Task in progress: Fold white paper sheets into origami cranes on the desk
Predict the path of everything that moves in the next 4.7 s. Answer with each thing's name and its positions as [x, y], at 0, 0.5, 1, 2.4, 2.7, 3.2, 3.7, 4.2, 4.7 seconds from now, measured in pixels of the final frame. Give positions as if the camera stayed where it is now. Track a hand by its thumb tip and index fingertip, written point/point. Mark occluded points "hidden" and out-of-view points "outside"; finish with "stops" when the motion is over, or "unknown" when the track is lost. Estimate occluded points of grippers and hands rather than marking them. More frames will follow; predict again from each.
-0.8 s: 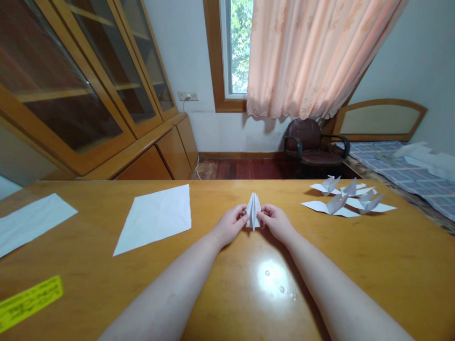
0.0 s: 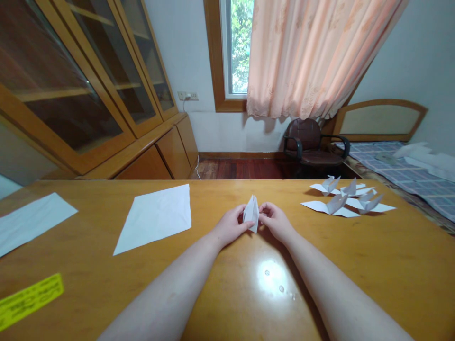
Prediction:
partly folded white paper crane: [252, 214] [251, 212] [252, 211] [252, 203] stops
left hand: [253, 224]/[254, 209] [252, 219]/[251, 215] [249, 215]/[247, 204] [249, 214]/[246, 202] [248, 211]/[245, 202] [250, 211]/[251, 208] [249, 211]/[249, 208] [248, 209]/[249, 208] [251, 212]/[249, 206]
right hand: [256, 214]/[259, 214] [254, 217]/[252, 215] [255, 213]/[255, 215] [256, 214]/[256, 198] [257, 212]/[254, 208] stops

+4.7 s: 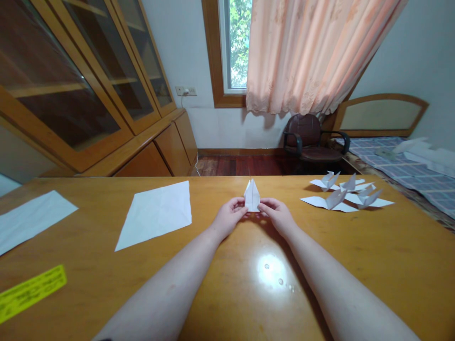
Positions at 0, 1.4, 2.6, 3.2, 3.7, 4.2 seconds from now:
partly folded white paper crane: [252, 197] [251, 209] [250, 210] [250, 211] [251, 212] [255, 213]
left hand: [250, 208]/[249, 202] [249, 212]/[248, 200] [250, 214]/[249, 206] [249, 211]/[247, 198] [250, 212]/[239, 188] [253, 211]/[248, 209]
right hand: [259, 205]/[256, 204] [258, 207]/[255, 203] [253, 216]/[252, 207] [255, 211]/[256, 210] stops

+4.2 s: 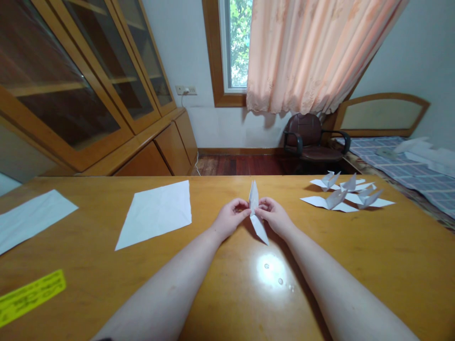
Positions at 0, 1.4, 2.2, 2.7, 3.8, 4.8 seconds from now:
partly folded white paper crane: [255, 212] [251, 212] [251, 219] [249, 223] [259, 204] [253, 213]
left hand: [253, 211]/[248, 209] [253, 218]/[251, 198] [252, 216]/[249, 202] [248, 209]/[248, 206] [247, 209]/[252, 207] [250, 212]/[247, 205]
right hand: [255, 210]/[257, 206] [254, 209]/[250, 210] [250, 218]/[245, 218] [250, 219]/[246, 219] [263, 202]/[262, 202] [254, 212]/[253, 205]

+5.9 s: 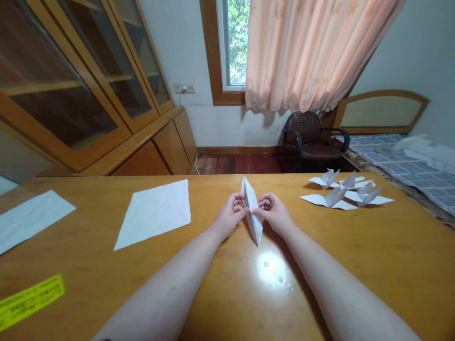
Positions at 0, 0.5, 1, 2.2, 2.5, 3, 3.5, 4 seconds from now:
right hand: [253, 212]/[261, 202] [256, 207]/[260, 203] [254, 209]/[255, 207] [254, 207]/[255, 209] [256, 205]/[256, 207] [258, 206]/[254, 208] [253, 214]/[254, 213] [255, 207]/[259, 207]

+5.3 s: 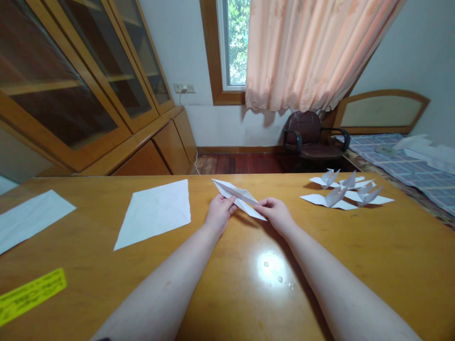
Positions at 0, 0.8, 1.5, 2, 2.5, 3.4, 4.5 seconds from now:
partly folded white paper crane: [240, 199] [249, 212] [244, 210] [243, 212] [255, 207] [250, 209] [254, 210]
left hand: [237, 196]/[234, 193] [250, 207]/[250, 205] [246, 204]/[242, 201] [243, 200]/[240, 200] [248, 203]/[248, 200] [251, 208]/[247, 203] [256, 216]/[250, 208]
right hand: [254, 207]/[257, 209] [253, 212]/[254, 212] [248, 213]/[252, 219] [247, 219]/[252, 226] [255, 205]/[252, 211] [252, 209]/[252, 209] [252, 210]/[250, 207]

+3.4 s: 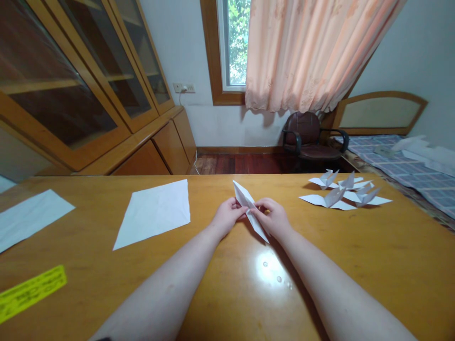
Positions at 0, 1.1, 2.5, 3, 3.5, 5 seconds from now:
left hand: [251, 208]/[247, 204] [256, 216]/[250, 209] [248, 208]/[240, 207] stops
right hand: [252, 210]/[251, 209] [252, 210]/[250, 207] [253, 209]/[256, 206] [256, 205]/[252, 201] [254, 208]/[251, 198] [254, 207]/[255, 204]

